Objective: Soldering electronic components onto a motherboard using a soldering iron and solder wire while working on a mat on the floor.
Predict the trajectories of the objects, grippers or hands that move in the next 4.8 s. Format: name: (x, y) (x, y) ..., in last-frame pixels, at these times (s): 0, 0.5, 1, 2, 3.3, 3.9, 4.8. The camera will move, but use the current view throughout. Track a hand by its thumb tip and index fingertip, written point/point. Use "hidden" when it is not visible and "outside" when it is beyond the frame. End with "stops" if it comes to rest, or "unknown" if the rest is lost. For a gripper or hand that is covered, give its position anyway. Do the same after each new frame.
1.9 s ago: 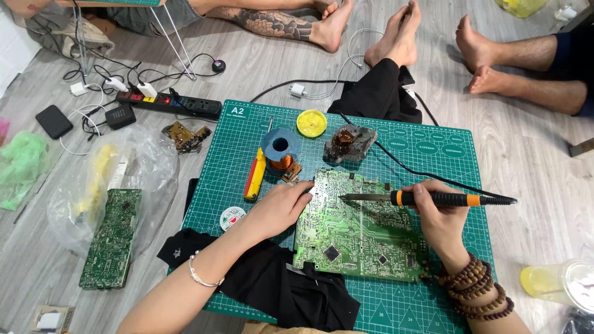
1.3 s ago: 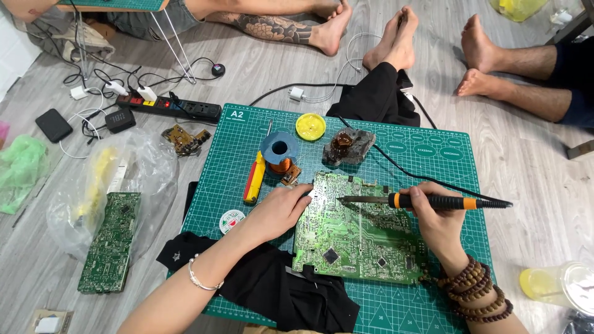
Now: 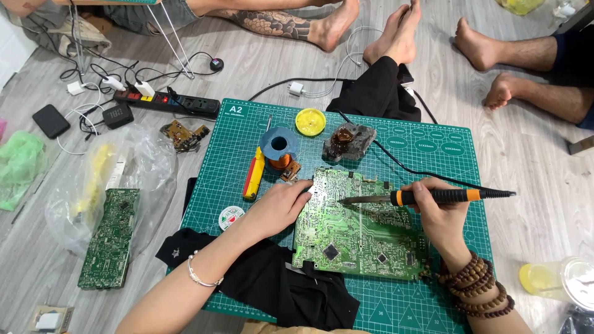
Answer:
black and orange soldering iron: (418, 197) (435, 193) (444, 196) (441, 195) (436, 202) (441, 206) (435, 209)
left hand: (306, 193)/(313, 184) (308, 193)/(309, 182) (315, 201)/(309, 186) stops
right hand: (417, 182)/(407, 194) (439, 179)/(429, 186) (453, 181)/(446, 182) (446, 179)/(434, 188) (435, 190)/(427, 194) (444, 192)/(435, 196) (433, 197)/(425, 201)

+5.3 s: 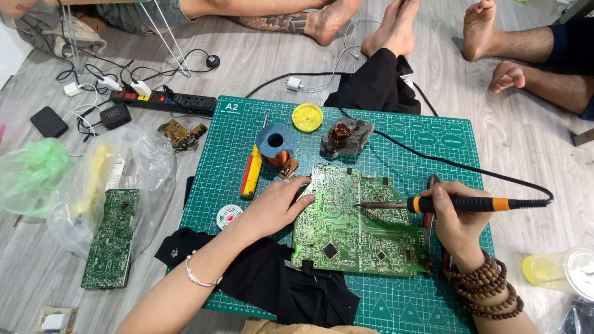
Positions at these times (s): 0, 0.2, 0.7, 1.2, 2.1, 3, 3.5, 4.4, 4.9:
black and orange soldering iron: (434, 204) (434, 203) (438, 204) (438, 203) (443, 198) (451, 181) (450, 182) (462, 181) (464, 182)
left hand: (311, 197)/(307, 183) (311, 197)/(307, 183) (311, 198)/(307, 183) (312, 197)/(307, 183) (285, 171)/(278, 173) (289, 188)/(290, 177) (291, 181)/(291, 166) (307, 140)/(308, 145) (307, 140)/(308, 140)
right hand: (435, 192)/(425, 196) (435, 192)/(425, 196) (440, 192)/(428, 195) (440, 189)/(429, 194) (448, 182)/(436, 191) (454, 164)/(442, 171) (457, 167)/(440, 173) (475, 167)/(458, 175) (477, 170)/(463, 177)

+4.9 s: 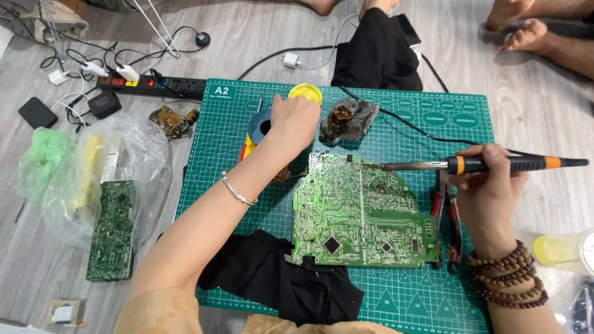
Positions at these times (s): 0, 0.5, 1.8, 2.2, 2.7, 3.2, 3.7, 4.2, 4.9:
black and orange soldering iron: (473, 164) (487, 172) (446, 181) (448, 176) (445, 177) (444, 181) (433, 186) (436, 193) (423, 198)
left hand: (302, 123)/(304, 122) (305, 115)/(306, 98) (312, 204)/(313, 197) (313, 210)/(315, 206) (305, 201)/(301, 196) (307, 199)/(306, 196) (314, 209)/(317, 209) (308, 211)/(308, 208) (307, 207)/(306, 204)
right hand: (488, 150)/(472, 158) (491, 159)/(472, 169) (435, 184)/(442, 168) (460, 157)/(445, 169) (460, 161)/(451, 162) (454, 164)/(437, 173) (440, 170)/(424, 180) (443, 175)/(427, 185) (428, 181)/(416, 188)

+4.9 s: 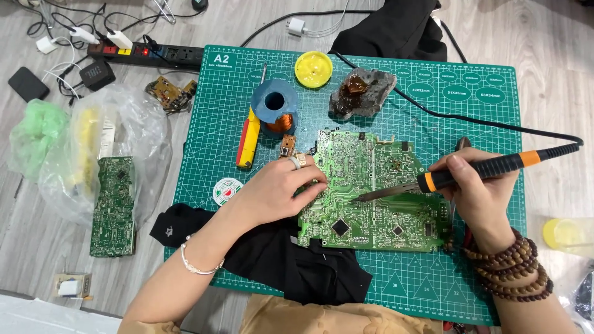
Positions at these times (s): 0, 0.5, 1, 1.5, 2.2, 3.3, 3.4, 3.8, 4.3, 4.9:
black and orange soldering iron: (447, 177) (442, 178) (435, 177) (435, 176) (475, 164) (478, 165) (489, 165) (490, 163) (468, 168) (459, 166)
left hand: (321, 186)/(320, 183) (318, 180)/(315, 177) (318, 181)/(317, 177) (317, 181)/(316, 174) (315, 173)/(314, 166) (317, 168)/(314, 164) (317, 167)/(313, 164) (319, 170)/(316, 167) (319, 168)/(319, 166) (326, 181)/(326, 177)
right hand: (454, 159)/(439, 166) (445, 164)/(433, 166) (433, 167)/(423, 166) (434, 166)/(424, 164) (489, 143)/(468, 153) (491, 145)/(473, 155) (501, 145)/(488, 149) (506, 142)/(494, 149) (476, 146)/(458, 158) (466, 146)/(448, 155)

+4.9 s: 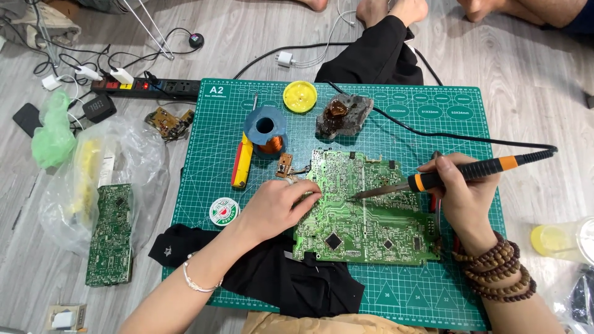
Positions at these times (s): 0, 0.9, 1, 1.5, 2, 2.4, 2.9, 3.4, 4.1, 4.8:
black and orange soldering iron: (436, 178) (418, 184) stops
right hand: (440, 160)/(426, 168) (415, 175)/(408, 172) stops

